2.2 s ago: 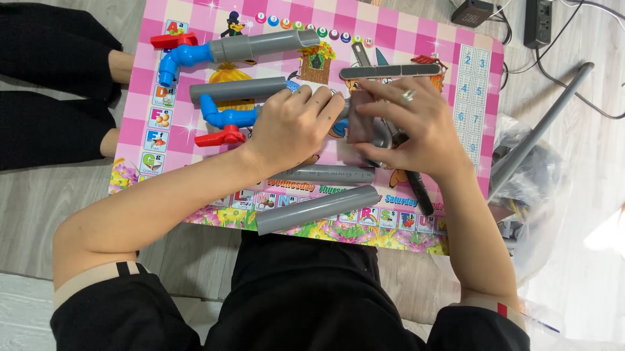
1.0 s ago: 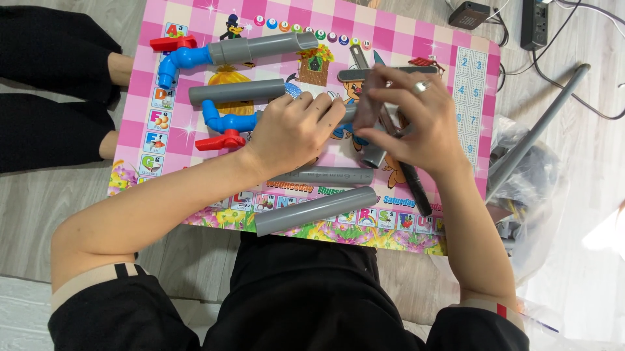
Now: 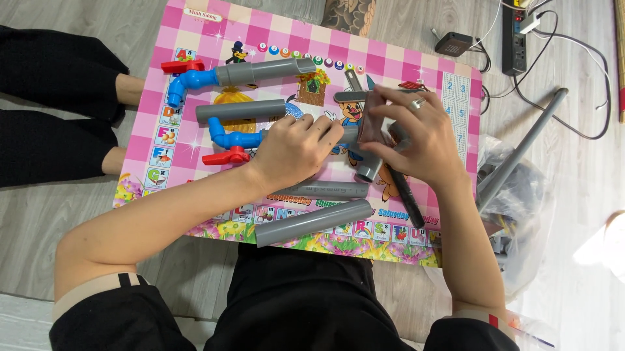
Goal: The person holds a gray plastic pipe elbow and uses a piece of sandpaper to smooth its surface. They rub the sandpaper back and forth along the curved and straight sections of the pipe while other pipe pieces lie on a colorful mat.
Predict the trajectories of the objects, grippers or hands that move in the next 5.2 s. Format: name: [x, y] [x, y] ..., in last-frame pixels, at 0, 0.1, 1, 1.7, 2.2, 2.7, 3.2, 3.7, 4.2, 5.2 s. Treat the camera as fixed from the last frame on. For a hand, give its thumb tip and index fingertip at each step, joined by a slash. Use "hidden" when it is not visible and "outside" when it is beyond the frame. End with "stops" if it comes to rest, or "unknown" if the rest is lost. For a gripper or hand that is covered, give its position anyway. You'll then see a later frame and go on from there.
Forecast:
brown piece of sandpaper: [371, 120] [362, 124] [365, 129] [363, 127] [364, 117] [357, 124] [370, 110] [352, 127] [364, 122] [351, 128]
left hand: [327, 127]/[336, 123] [328, 126]/[336, 122] [327, 125]/[336, 121] [327, 124]/[336, 120] [327, 125]/[336, 116] [324, 126]/[332, 108] [335, 132]/[332, 109] [334, 123]/[335, 111] [334, 131]/[332, 119] [327, 127]/[331, 120]
right hand: [356, 143]/[370, 110] [350, 146]/[364, 112] [354, 151]/[368, 118] [349, 148]/[366, 115] [348, 139]/[367, 107] [349, 149]/[359, 118] [358, 135]/[378, 104] [338, 146]/[351, 118] [349, 143]/[364, 115] [336, 148]/[350, 120]

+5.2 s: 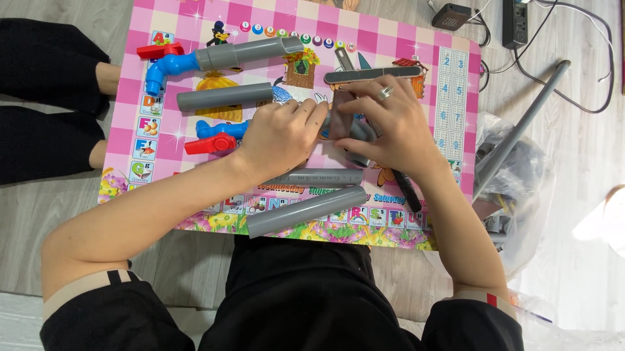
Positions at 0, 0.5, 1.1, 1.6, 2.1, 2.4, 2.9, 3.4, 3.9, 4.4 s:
brown piece of sandpaper: [341, 115] [355, 102] [337, 114] [351, 103] [343, 108] [347, 104] [340, 112] [352, 100] [342, 112] [361, 98]
left hand: [317, 115]/[321, 108] [318, 115]/[319, 107] [316, 115]/[316, 109] [320, 111]/[316, 103] [322, 106]/[321, 94] [313, 102]/[316, 97] [311, 104]/[323, 91] [325, 114]/[322, 86] [308, 112]/[316, 95] [307, 110]/[319, 89]
right hand: [327, 137]/[339, 107] [339, 122]/[357, 93] [335, 133]/[334, 107] [340, 118]/[351, 95] [338, 126]/[342, 101] [340, 117]/[348, 97] [337, 125]/[337, 105] [346, 118]/[355, 95] [334, 131]/[345, 104] [350, 121]/[366, 89]

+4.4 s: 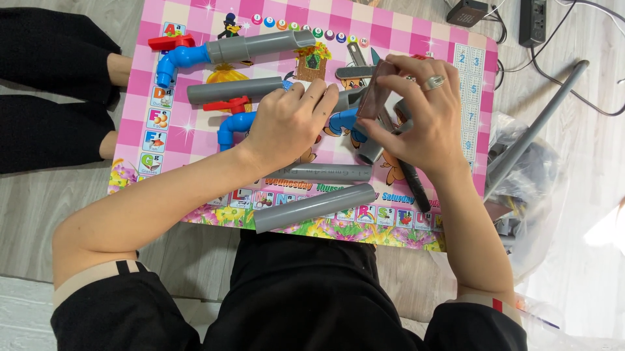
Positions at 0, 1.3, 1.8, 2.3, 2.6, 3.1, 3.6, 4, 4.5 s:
brown piece of sandpaper: [374, 93] [363, 99] [351, 111] [356, 108] [350, 116] [363, 99] [349, 112] [345, 113] [355, 102]
left hand: [318, 105]/[330, 83] [318, 100]/[330, 88] [322, 100]/[331, 91] [320, 100]/[327, 95] stops
right hand: [361, 116]/[380, 84] [354, 125]/[365, 88] [343, 133]/[352, 102] [352, 131]/[356, 99] [344, 140]/[349, 105] [355, 125]/[367, 92] [345, 136]/[350, 104] [339, 135]/[347, 102] [342, 124]/[358, 89]

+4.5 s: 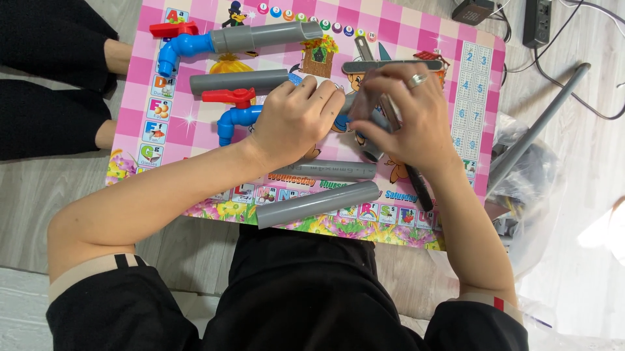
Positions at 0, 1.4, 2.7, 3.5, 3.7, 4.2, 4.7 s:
brown piece of sandpaper: [363, 100] [362, 99] [363, 99] [355, 111] [369, 98] [368, 102] [360, 112]
left hand: [327, 97]/[332, 91] [326, 96]/[356, 70] [329, 100]/[350, 78] [347, 105]/[357, 90] [336, 100]/[357, 90] [333, 99]/[355, 92] [339, 103]/[340, 101]
right hand: [349, 122]/[367, 86] [341, 117]/[373, 82] [342, 117]/[374, 83] [333, 130]/[357, 98] [349, 112]/[379, 83] [347, 120]/[375, 84] [344, 131]/[360, 90]

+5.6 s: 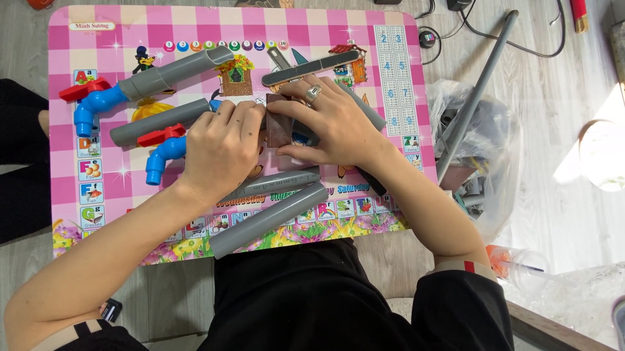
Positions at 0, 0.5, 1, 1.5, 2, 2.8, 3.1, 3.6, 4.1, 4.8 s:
blue faucet with red handle and gray pipe: [181, 146] [180, 154] [179, 157] [178, 155] [178, 160] [177, 159] [182, 156] stops
brown piece of sandpaper: [279, 122] [279, 120] [278, 119] [276, 120] [282, 119] [282, 116] [274, 128] [288, 116] [281, 120] [290, 111]
left hand: [252, 114]/[259, 108] [266, 117]/[256, 103] [251, 128]/[254, 110] [251, 123]/[253, 99] [250, 128]/[254, 105] [250, 126]/[251, 103] [250, 124]/[249, 106] [246, 121]/[249, 101] [254, 115]/[258, 97] [258, 114]/[261, 97]
right hand: [269, 151]/[269, 107] [271, 146]/[267, 107] [273, 145]/[273, 101] [275, 147]/[268, 107] [283, 144]/[274, 106] [283, 141]/[274, 102] [278, 151]/[266, 113] [292, 137]/[282, 103] [274, 138]/[271, 105] [284, 127]/[284, 95]

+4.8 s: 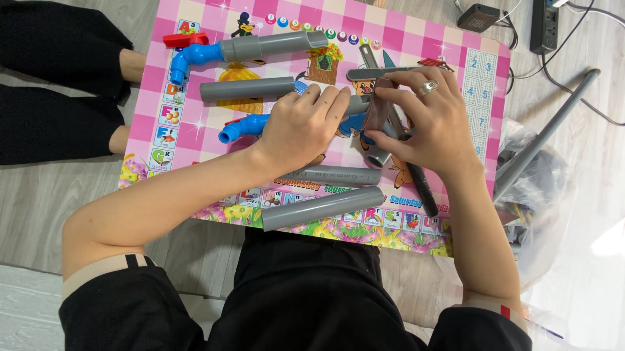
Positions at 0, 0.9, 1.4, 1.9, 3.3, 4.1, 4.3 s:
brown piece of sandpaper: [377, 107] [378, 107] [369, 114] [374, 111] [377, 108] [379, 107] [375, 120]
right hand: [365, 122]/[377, 90] [369, 129]/[376, 91] [363, 135]/[367, 101] [368, 132]/[372, 97] [375, 134]/[369, 105] [370, 134]/[375, 105] [368, 146]/[370, 114]

